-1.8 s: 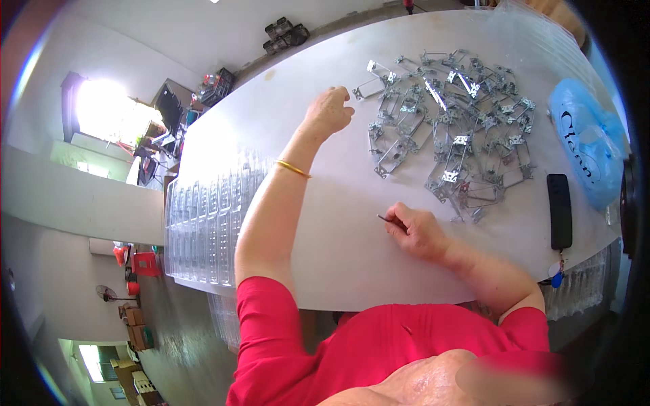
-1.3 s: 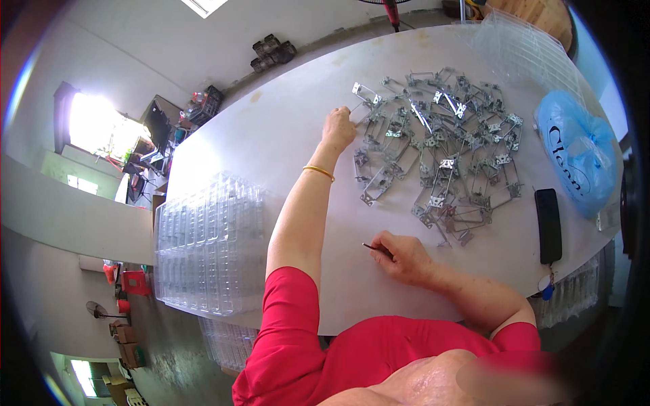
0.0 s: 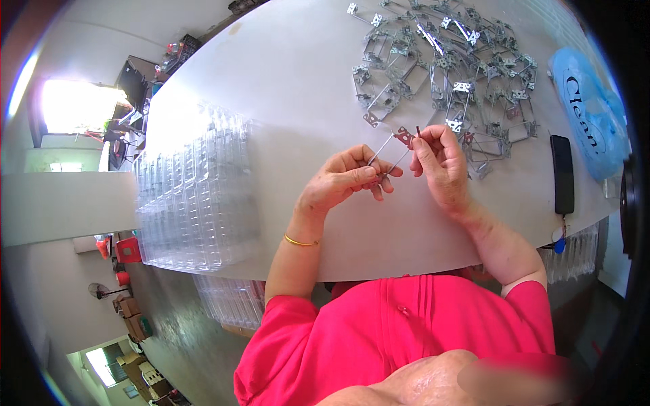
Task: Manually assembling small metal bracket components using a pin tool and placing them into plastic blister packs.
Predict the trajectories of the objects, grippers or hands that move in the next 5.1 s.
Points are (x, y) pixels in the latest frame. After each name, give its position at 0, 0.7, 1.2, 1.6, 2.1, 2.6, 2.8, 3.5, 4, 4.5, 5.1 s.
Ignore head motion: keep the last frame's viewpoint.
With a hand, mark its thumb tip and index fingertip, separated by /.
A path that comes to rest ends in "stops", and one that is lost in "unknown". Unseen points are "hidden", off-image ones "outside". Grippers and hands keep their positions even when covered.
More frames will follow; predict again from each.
metal bracket frame: (389, 157) (378, 157) (376, 162) (381, 170) (388, 180) (377, 163) (378, 164) (383, 175) (385, 188) (378, 169) (373, 167)
thin metal pin tool: (418, 134) (405, 151) (403, 152) (400, 152) (424, 154) (414, 148) (409, 148) (402, 158) (417, 159) (408, 157) (405, 155)
left hand: (374, 166)/(375, 168) (362, 160)/(372, 172) (368, 169)/(371, 180) (375, 184)/(374, 186) (378, 189)/(378, 195) (359, 164)/(366, 178) (365, 173)/(371, 184) (377, 191)/(374, 193) (375, 196)/(375, 205) (366, 171)/(367, 186) (362, 172)/(368, 182)
right hand: (419, 142)/(419, 140) (409, 160)/(412, 162) (408, 162)/(412, 158) (402, 160)/(402, 158) (422, 142)/(422, 148) (420, 152)/(423, 147) (417, 153)/(423, 152) (412, 148)/(399, 162) (418, 147)/(417, 153) (409, 162)/(419, 159) (409, 165)/(423, 171)

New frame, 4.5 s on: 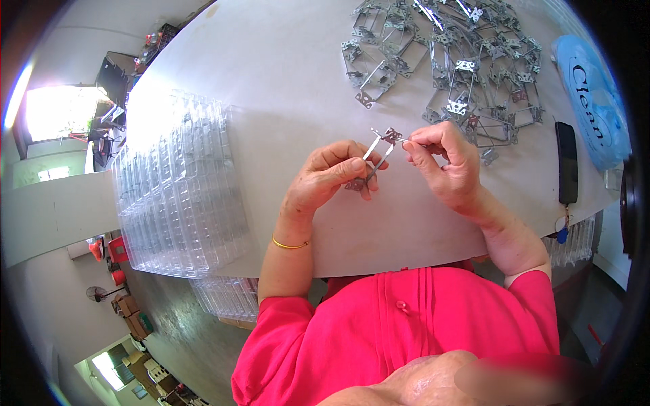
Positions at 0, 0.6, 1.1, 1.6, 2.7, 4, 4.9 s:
metal bracket frame: (375, 157) (369, 155) (371, 165) (366, 149) (374, 173) (385, 197) (374, 186)
thin metal pin tool: (407, 142) (404, 139) (404, 139) (398, 139) (396, 154) (395, 165) (402, 152)
left hand: (360, 158)/(362, 174) (356, 160)/(362, 170) (337, 145)/(377, 148) (352, 168)/(371, 128) (376, 172)/(385, 167) (388, 212)/(389, 193) (369, 180)/(389, 173)
right hand: (409, 147)/(420, 144) (408, 151)/(423, 156) (408, 151)/(417, 146) (407, 145)/(413, 146) (404, 163)/(407, 162) (400, 169)/(400, 176) (412, 157)/(417, 154)

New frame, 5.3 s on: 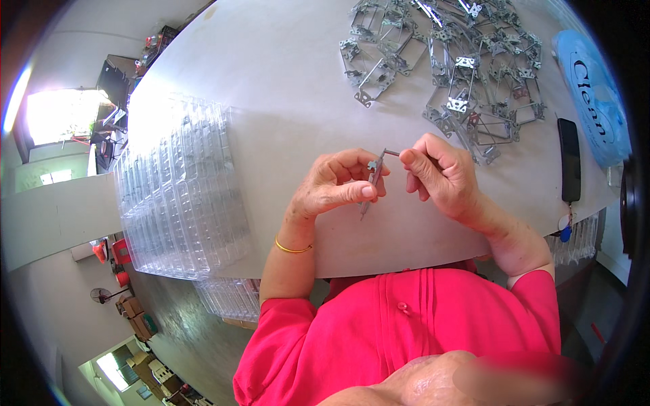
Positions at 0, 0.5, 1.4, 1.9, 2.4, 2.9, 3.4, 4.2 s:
metal bracket frame: (373, 182) (381, 175) (388, 187) (374, 177) (382, 188) (367, 153) (366, 150) (372, 155)
thin metal pin tool: (396, 154) (393, 156) (392, 161) (401, 145) (395, 160) (398, 146) (398, 136) (393, 144)
left hand: (374, 191)/(384, 171) (387, 194)/(385, 169) (388, 198)/(391, 172) (372, 171)/(389, 166) (386, 191)/(395, 172) (377, 167)/(368, 149) (372, 156)/(362, 142) (361, 174)/(361, 170)
right hand: (406, 157)/(415, 169) (406, 143)/(395, 158) (399, 161)/(395, 165) (417, 144)/(422, 139) (403, 167)/(414, 170) (406, 148)/(418, 158) (409, 140)/(419, 151) (404, 145)/(414, 155)

